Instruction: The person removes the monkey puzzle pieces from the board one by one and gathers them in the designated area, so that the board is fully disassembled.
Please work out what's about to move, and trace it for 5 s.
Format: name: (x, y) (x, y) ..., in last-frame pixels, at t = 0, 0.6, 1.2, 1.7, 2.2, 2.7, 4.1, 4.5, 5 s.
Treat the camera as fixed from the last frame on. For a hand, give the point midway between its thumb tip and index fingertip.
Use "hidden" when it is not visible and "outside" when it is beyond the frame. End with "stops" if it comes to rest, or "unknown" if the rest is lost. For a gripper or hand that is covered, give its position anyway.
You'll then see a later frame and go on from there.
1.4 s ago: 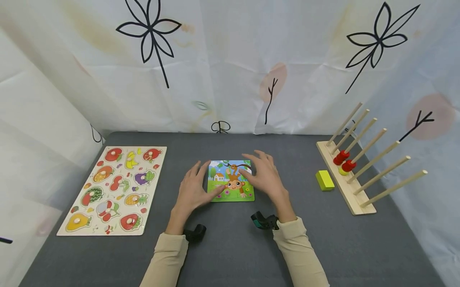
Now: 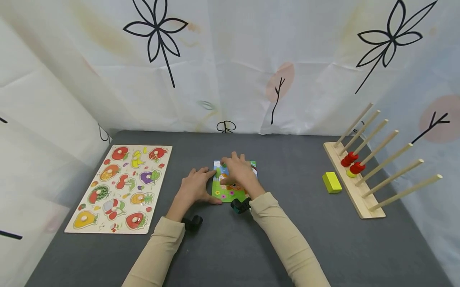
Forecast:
jigsaw piece with cloud and leaves: (223, 169) (224, 169) (223, 169) (223, 169) (224, 169) (224, 169) (225, 168) (230, 166) (248, 165)
right hand: (219, 174) (219, 174) (220, 174) (220, 174) (220, 174) (219, 173) (220, 169) (224, 167) (244, 165)

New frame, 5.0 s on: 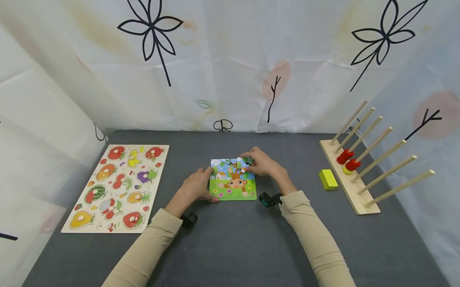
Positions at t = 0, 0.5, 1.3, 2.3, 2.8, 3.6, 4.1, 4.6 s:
jigsaw piece with cloud and leaves: (244, 163) (258, 161) (257, 162) stops
right hand: (241, 164) (256, 162) (255, 163) (254, 162) (244, 161) (220, 172) stops

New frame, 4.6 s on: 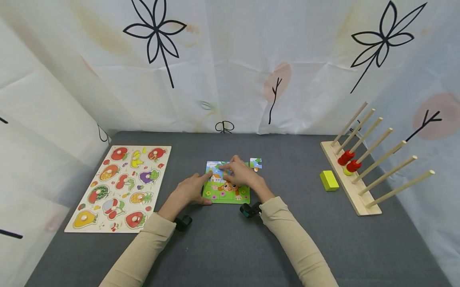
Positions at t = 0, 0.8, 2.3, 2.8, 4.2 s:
right hand: (219, 174) (219, 172) (220, 170) (220, 169) (229, 166)

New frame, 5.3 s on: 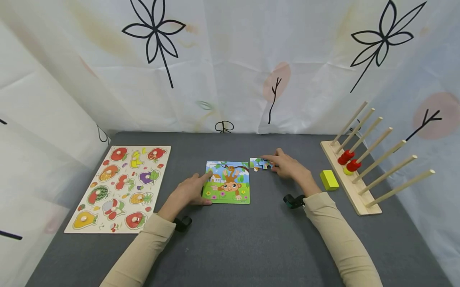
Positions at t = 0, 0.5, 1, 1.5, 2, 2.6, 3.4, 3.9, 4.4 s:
right hand: (266, 163) (270, 163) (267, 163) (267, 163) (267, 163) (255, 162) (234, 173) (232, 177) (232, 177)

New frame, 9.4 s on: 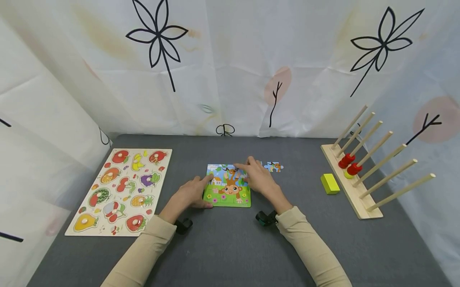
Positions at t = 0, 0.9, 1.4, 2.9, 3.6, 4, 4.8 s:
jigsaw piece with curved branch: (240, 172) (270, 168) (293, 168) stops
right hand: (237, 172) (268, 167) (290, 167) (287, 166) (252, 167) (229, 176) (211, 187)

